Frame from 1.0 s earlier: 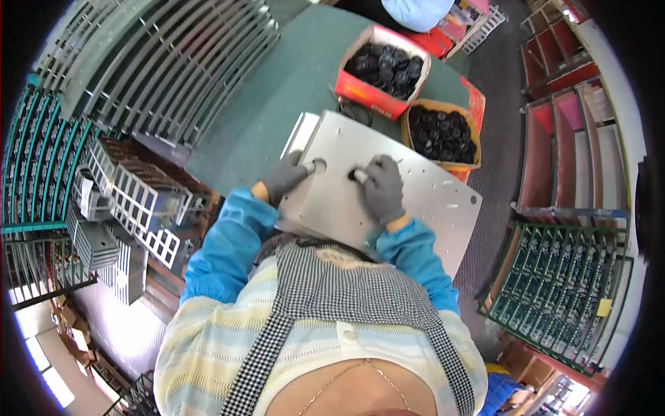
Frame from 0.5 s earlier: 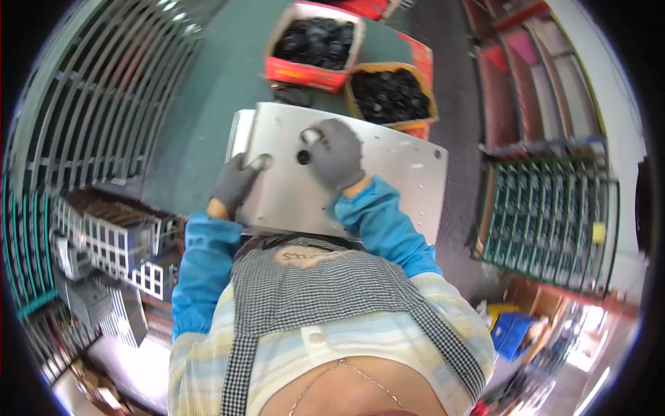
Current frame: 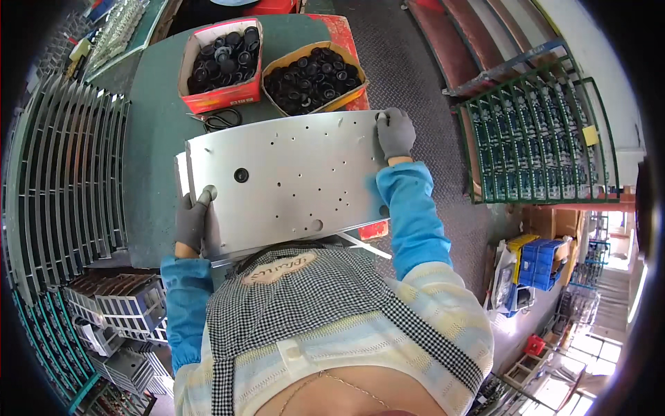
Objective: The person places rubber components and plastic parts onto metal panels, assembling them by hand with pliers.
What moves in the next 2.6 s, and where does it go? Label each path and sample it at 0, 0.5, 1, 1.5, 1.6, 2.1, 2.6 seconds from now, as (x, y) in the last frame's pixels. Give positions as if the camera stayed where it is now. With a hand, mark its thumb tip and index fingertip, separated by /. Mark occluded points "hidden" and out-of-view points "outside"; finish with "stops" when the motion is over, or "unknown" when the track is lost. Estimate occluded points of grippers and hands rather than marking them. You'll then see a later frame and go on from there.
round black rubber grommet: (241, 176) (241, 176) (241, 176) (241, 176) (241, 176) (247, 182) (314, 223)
right hand: (383, 114)/(386, 114) (379, 116)/(385, 116) (374, 119)/(379, 114) (376, 113)/(381, 109) (377, 113)/(379, 108) (253, 179)/(247, 174) (318, 226)/(321, 219)

